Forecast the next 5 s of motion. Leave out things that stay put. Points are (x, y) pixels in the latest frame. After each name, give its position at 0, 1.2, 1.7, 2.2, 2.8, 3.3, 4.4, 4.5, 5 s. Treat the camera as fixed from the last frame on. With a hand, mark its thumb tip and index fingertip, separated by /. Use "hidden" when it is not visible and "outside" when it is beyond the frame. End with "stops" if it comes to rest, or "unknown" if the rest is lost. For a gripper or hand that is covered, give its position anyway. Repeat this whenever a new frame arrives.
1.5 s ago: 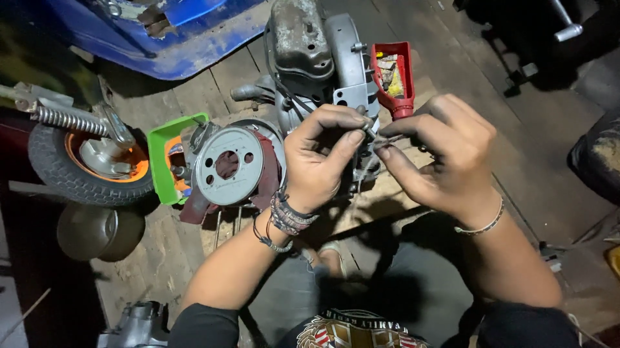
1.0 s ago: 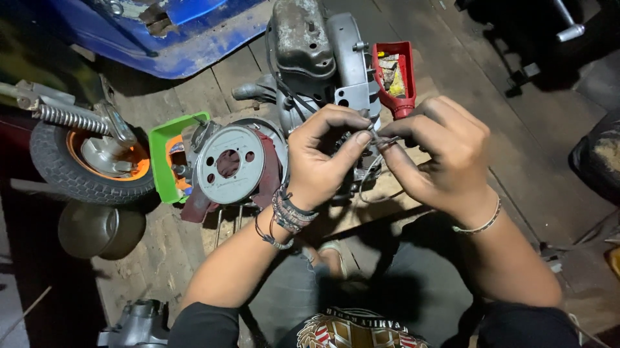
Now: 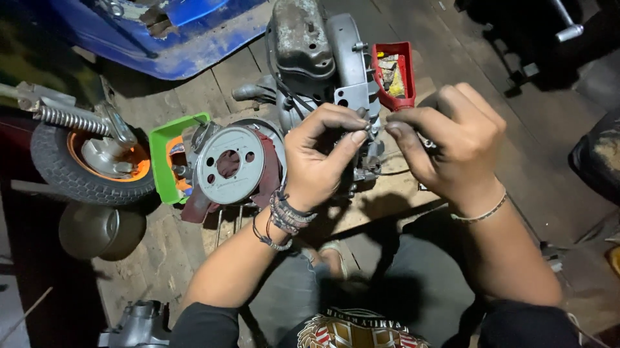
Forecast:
thin gray string: (380, 155) (362, 167) (361, 163) (389, 148) (364, 170) (372, 179) (382, 155) (367, 158) (358, 173)
right hand: (391, 120)/(396, 114) (392, 140)/(391, 125) (383, 146)/(389, 125) (398, 117)/(400, 112) (385, 143)/(388, 129) (400, 125)/(393, 117) (394, 120)/(397, 113) (382, 126)/(390, 120) (385, 142)/(388, 129)

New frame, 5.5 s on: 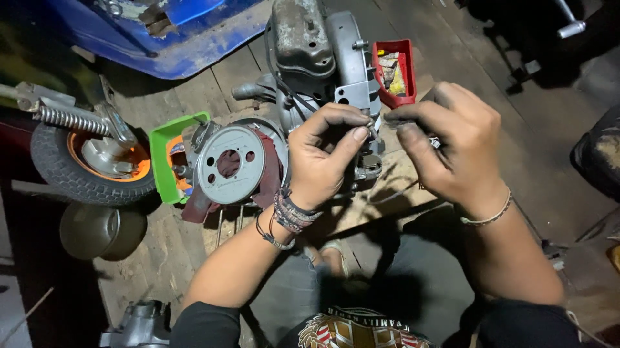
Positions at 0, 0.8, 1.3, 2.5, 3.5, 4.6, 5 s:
thin gray string: (374, 186) (382, 125) (375, 123) (380, 118) stops
right hand: (397, 127)/(393, 116) (389, 123)/(391, 119) (387, 120)/(389, 115) (390, 111)/(398, 104) stops

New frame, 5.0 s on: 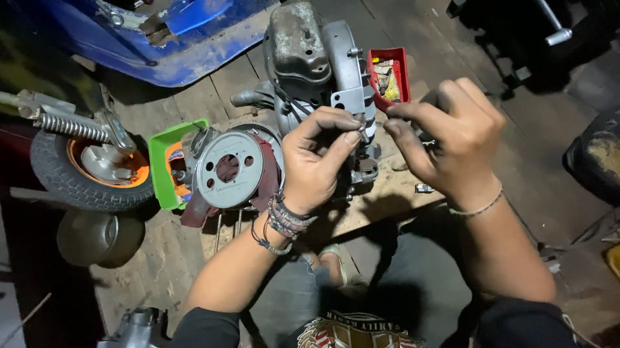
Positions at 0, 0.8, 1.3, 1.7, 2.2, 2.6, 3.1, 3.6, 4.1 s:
thin gray string: (378, 124) (378, 158) (386, 161) (360, 166) (378, 176) (367, 157) (396, 167) (363, 161) (363, 191)
right hand: (386, 116)/(394, 109) (382, 120)/(391, 114) (386, 122)/(395, 113) (381, 143)/(383, 131) (385, 131)/(384, 123) (381, 128)/(386, 118) (384, 121)/(393, 113) (379, 143)/(381, 127) (381, 144)/(388, 118)

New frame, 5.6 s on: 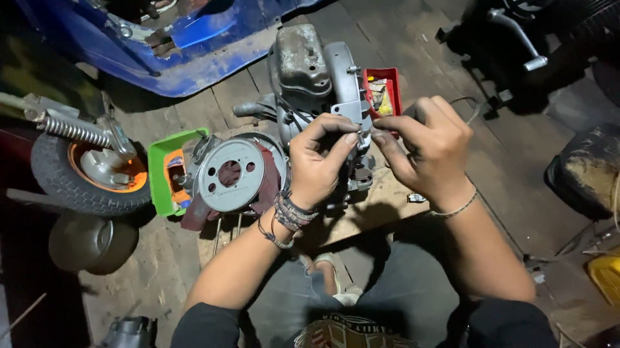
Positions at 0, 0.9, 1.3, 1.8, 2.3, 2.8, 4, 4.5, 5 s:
thin gray string: (369, 133) (365, 176) (362, 170) (371, 154) (388, 159) (364, 162) (360, 177) (372, 187) (374, 175)
right hand: (375, 131)/(378, 126) (368, 147)/(380, 133) (376, 153)/(380, 139) (376, 132)/(384, 123) (385, 124)/(390, 119) (375, 132)/(381, 125) (376, 148)/(381, 141) (387, 135)/(382, 128) (378, 135)/(380, 124)

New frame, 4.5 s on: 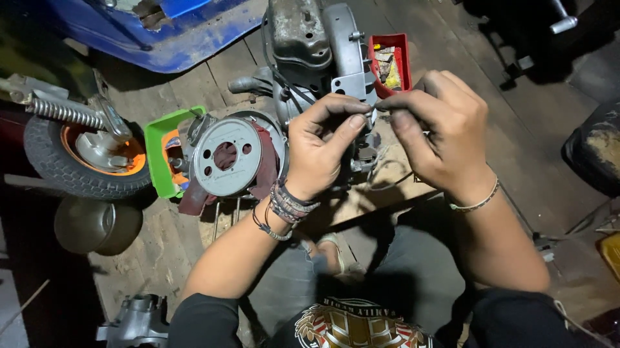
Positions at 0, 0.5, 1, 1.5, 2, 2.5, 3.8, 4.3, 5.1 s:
thin gray string: (375, 172) (378, 159) (380, 105) (366, 145) (362, 158) (371, 176) (361, 160) (380, 167) (380, 151)
right hand: (393, 114)/(387, 105) (382, 114)/(385, 101) (390, 99)/(392, 94) (384, 104)/(389, 98) (376, 131)/(383, 123) (379, 125)/(386, 113) (380, 129)/(382, 115) (389, 106)/(385, 100) (381, 110)/(385, 102)

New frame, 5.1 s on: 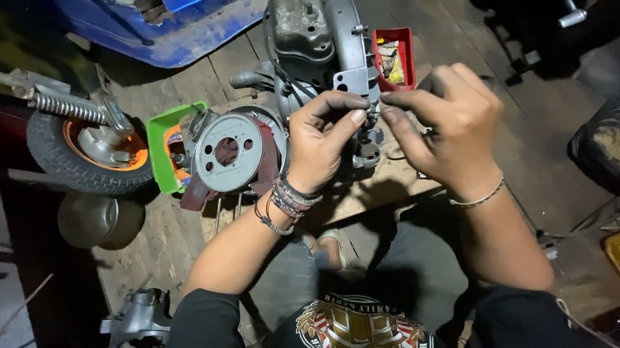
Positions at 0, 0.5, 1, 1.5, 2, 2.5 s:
thin gray string: (384, 147) (385, 146) (391, 144) (374, 145) (378, 141) (360, 148)
right hand: (385, 105)/(389, 96) (386, 99)/(391, 90) (393, 95)/(398, 86) (381, 105)/(394, 96) (378, 105)/(392, 100) (386, 113)/(397, 95)

